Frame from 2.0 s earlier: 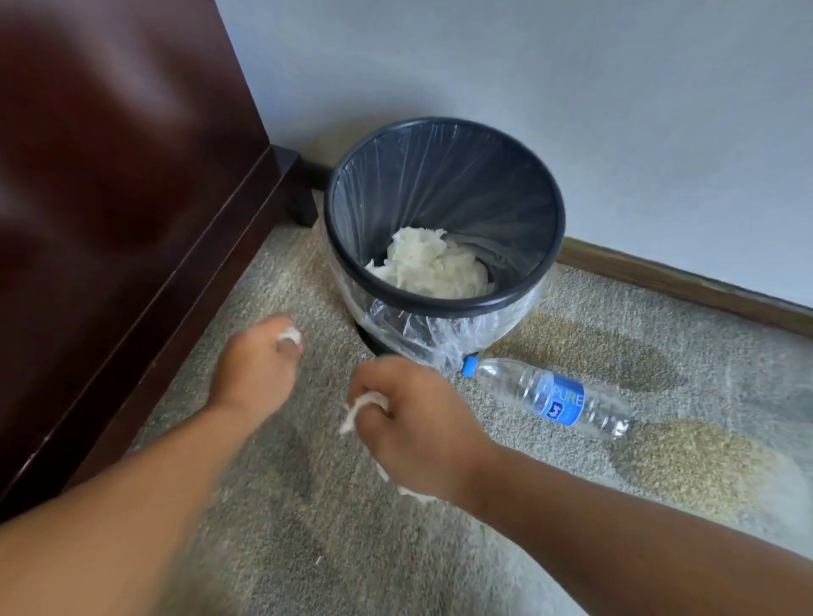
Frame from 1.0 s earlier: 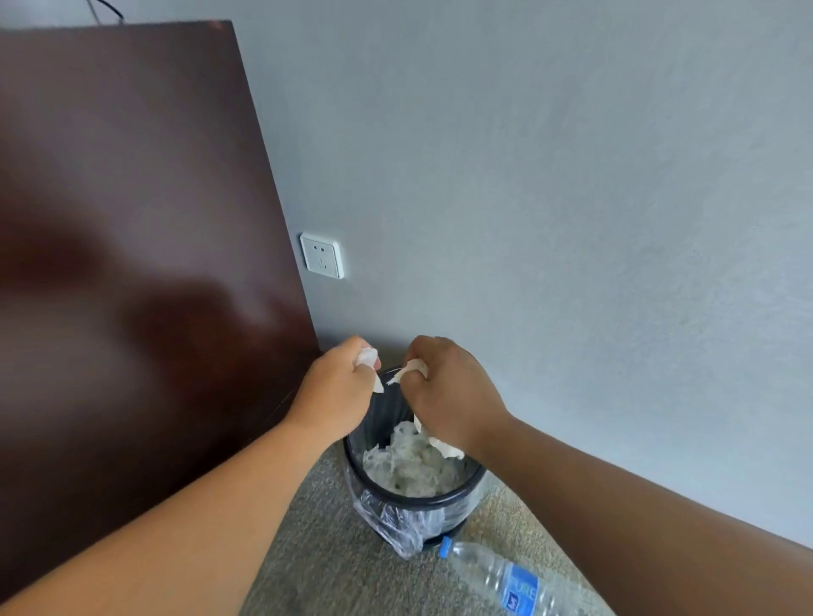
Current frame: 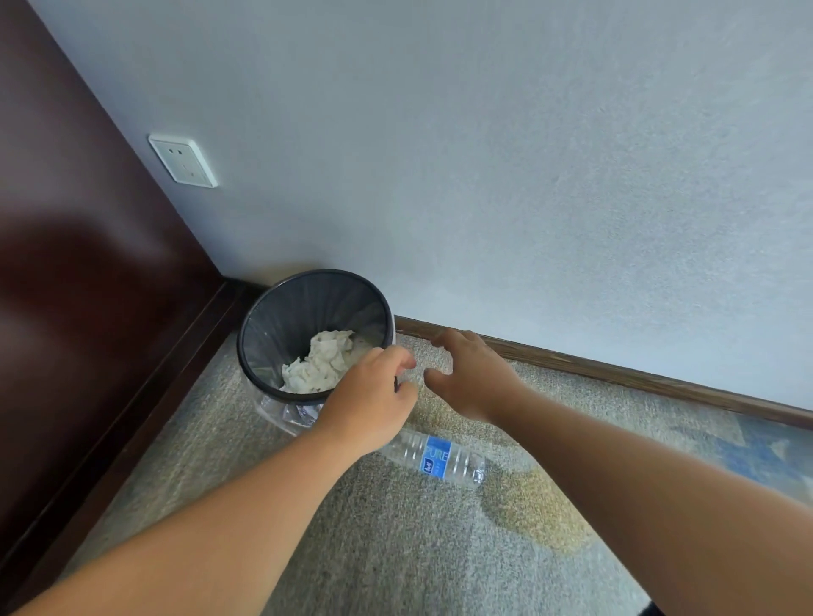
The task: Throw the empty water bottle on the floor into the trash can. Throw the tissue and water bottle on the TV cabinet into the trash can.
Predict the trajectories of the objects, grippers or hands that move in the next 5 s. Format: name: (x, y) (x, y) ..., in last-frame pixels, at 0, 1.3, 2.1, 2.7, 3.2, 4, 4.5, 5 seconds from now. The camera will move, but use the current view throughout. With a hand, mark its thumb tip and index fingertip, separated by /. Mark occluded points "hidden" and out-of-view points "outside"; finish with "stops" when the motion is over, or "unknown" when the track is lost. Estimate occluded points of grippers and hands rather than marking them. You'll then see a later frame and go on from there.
clear water bottle with light blue label: (429, 456) (437, 438) (357, 265) (318, 327) (295, 351) stops
left hand: (406, 373)/(415, 355) (382, 460)/(389, 445) (278, 309)/(287, 282) (230, 318)/(241, 298) (15, 185)/(58, 168) unknown
right hand: (422, 366)/(431, 333) (442, 463)/(448, 413) (338, 307)/(365, 239) (308, 349)/(322, 268) (105, 133)/(122, 99) unknown

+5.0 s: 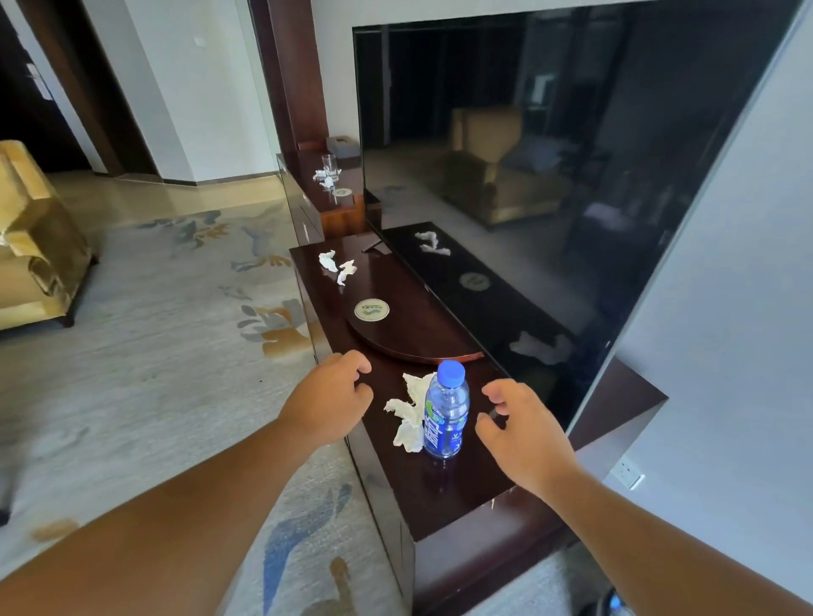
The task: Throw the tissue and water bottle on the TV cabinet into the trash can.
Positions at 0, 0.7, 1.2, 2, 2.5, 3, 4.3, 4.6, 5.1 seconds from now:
blue drink bottle with wide blue cap: (446, 410) (446, 410) (446, 410) (446, 409) (446, 408) (404, 346) (290, 243) (294, 236) (331, 236)
large crumpled white tissue: (410, 411) (410, 411) (410, 411) (417, 411) (419, 424) (376, 342) (238, 221) (251, 213) (299, 233)
left hand: (360, 380)/(369, 364) (378, 331)/(392, 324) (384, 364)/(399, 344) (419, 444)/(442, 390) (408, 440)/(418, 422) (373, 336)/(365, 341) (230, 221)/(229, 226) (243, 214)/(241, 217) (292, 230)/(305, 227)
right hand: (476, 414)/(479, 390) (458, 397)/(480, 377) (438, 403)/(478, 377) (413, 393)/(477, 376) (423, 396)/(456, 380) (377, 333)/(406, 316) (265, 234)/(287, 216) (270, 225)/(291, 211) (312, 223)/(332, 213)

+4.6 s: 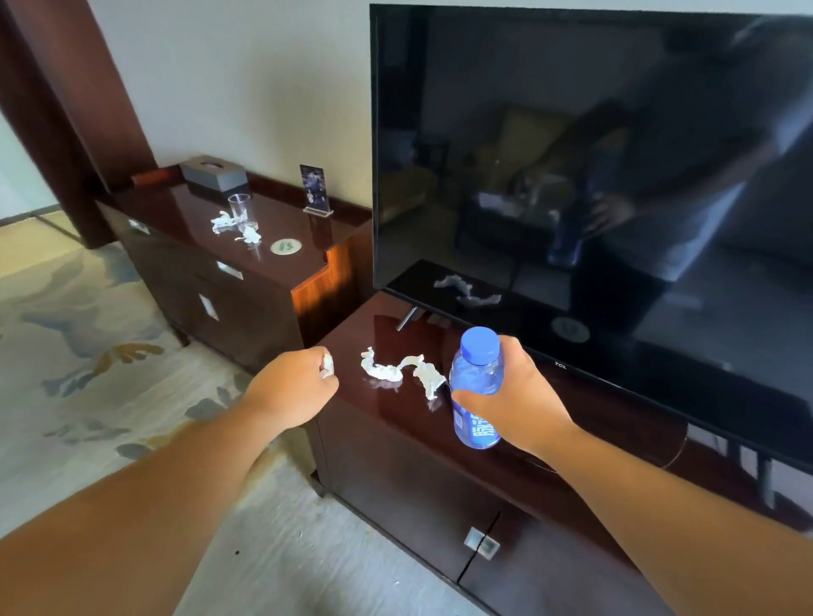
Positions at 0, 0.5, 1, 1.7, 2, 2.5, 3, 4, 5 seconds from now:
blue drink bottle with wide blue cap: (478, 389) (468, 356) (480, 370) (487, 377) (488, 383) (495, 392) (529, 399) outside outside
large crumpled white tissue: (327, 365) (356, 346) hidden hidden hidden hidden hidden hidden hidden
twisted white tissue: (380, 368) (380, 368) (390, 373) (408, 360) hidden hidden hidden hidden hidden
crumpled white tissue with a thin tail: (427, 375) (427, 375) (427, 375) (427, 375) (431, 389) (414, 382) (457, 363) outside outside
left hand: (321, 375)/(322, 383) (352, 352)/(363, 338) (373, 367)/(389, 361) (397, 354)/(403, 352) (412, 388)/(430, 387) (402, 364)/(402, 369) (456, 357)/(437, 356) outside outside
right hand: (458, 394)/(479, 353) (445, 344)/(468, 317) (443, 343)/(476, 328) (448, 344)/(483, 332) (449, 349)/(482, 335) (451, 351)/(489, 341) (477, 357)/(523, 341) unknown

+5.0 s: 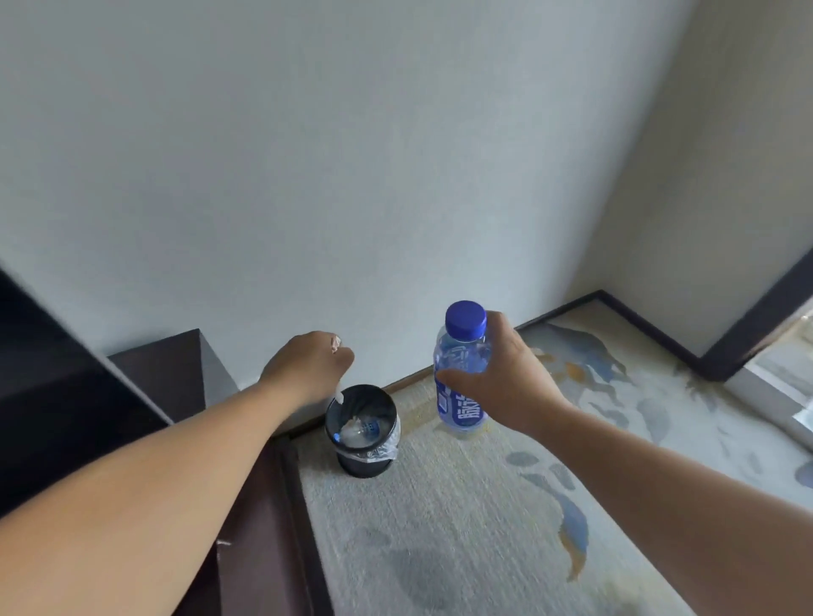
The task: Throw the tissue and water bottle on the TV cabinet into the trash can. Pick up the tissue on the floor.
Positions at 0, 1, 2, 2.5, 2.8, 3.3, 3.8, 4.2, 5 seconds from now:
blue drink bottle with wide blue cap: (462, 368) (387, 366) (371, 404) (371, 426) (365, 433) (365, 433) (365, 433) hidden hidden
crumpled white tissue with a thin tail: (335, 345) (343, 376) (348, 398) (348, 398) (348, 398) (348, 398) hidden hidden hidden
left hand: (334, 355)/(327, 368) (333, 336)/(337, 346) (330, 366)/(331, 381) (322, 361)/(323, 375) (315, 339)/(316, 353) (308, 275)/(303, 297) (307, 291)/(265, 298) unknown
right hand: (438, 374)/(467, 322) (364, 323)/(368, 301) (362, 361)/(359, 345) (369, 366)/(364, 344) (371, 341)/(365, 322) (354, 259)/(343, 242) (352, 263)/(320, 242) outside/(117, 581) unknown

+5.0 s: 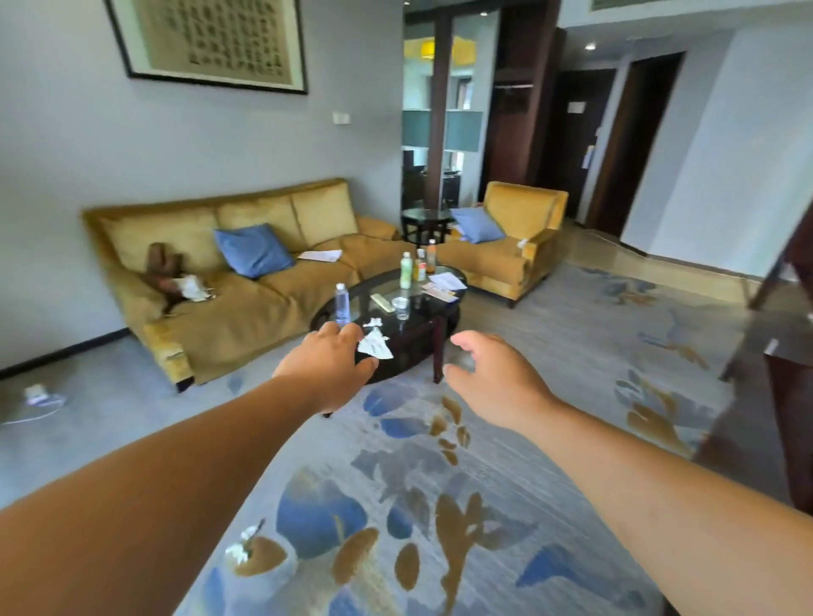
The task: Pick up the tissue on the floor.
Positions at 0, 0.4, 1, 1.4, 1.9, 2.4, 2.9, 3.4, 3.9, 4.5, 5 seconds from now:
left hand: (374, 353)/(360, 333) (201, 328)/(188, 314) (174, 356)/(158, 348) (188, 350)/(173, 345) (181, 389)/(166, 389) (222, 472)/(209, 468) (239, 525)/(224, 521) (247, 547)/(236, 536) (252, 537)/(253, 525) (190, 465)/(196, 465) (190, 387)/(186, 394)
right hand: (445, 360)/(451, 330) (281, 322)/(292, 299) (238, 339)/(243, 324) (239, 336)/(240, 328) (218, 372)/(221, 366) (235, 451)/(235, 447) (242, 505)/(240, 503) (239, 514)/(235, 511) (242, 507)/(237, 503) (218, 450)/(216, 445) (219, 388)/(219, 383)

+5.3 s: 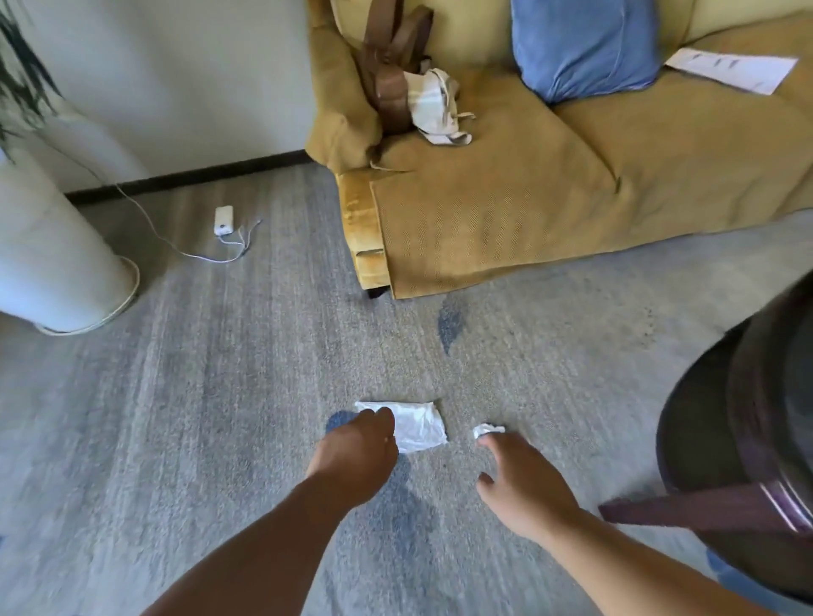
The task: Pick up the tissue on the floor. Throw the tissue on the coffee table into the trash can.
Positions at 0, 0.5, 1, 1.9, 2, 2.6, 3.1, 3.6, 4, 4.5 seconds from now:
flat white tissue sheet: (409, 425) (409, 425) (407, 429) (391, 430) (390, 429) (444, 367) (750, 235) outside outside outside
small curled white tissue: (489, 431) (489, 431) (489, 431) (466, 423) (464, 421) (493, 367) (781, 250) hidden hidden hidden
left hand: (390, 429)/(388, 429) (402, 402)/(414, 391) (407, 417)/(416, 416) (391, 414)/(393, 410) (392, 409)/(398, 408) (438, 348)/(447, 348) outside outside unknown
right hand: (478, 466)/(476, 428) (472, 419)/(478, 402) (457, 436)/(468, 418) (455, 432)/(467, 428) (453, 428)/(466, 418) (494, 368)/(493, 370) (773, 251)/(778, 238) outside unknown

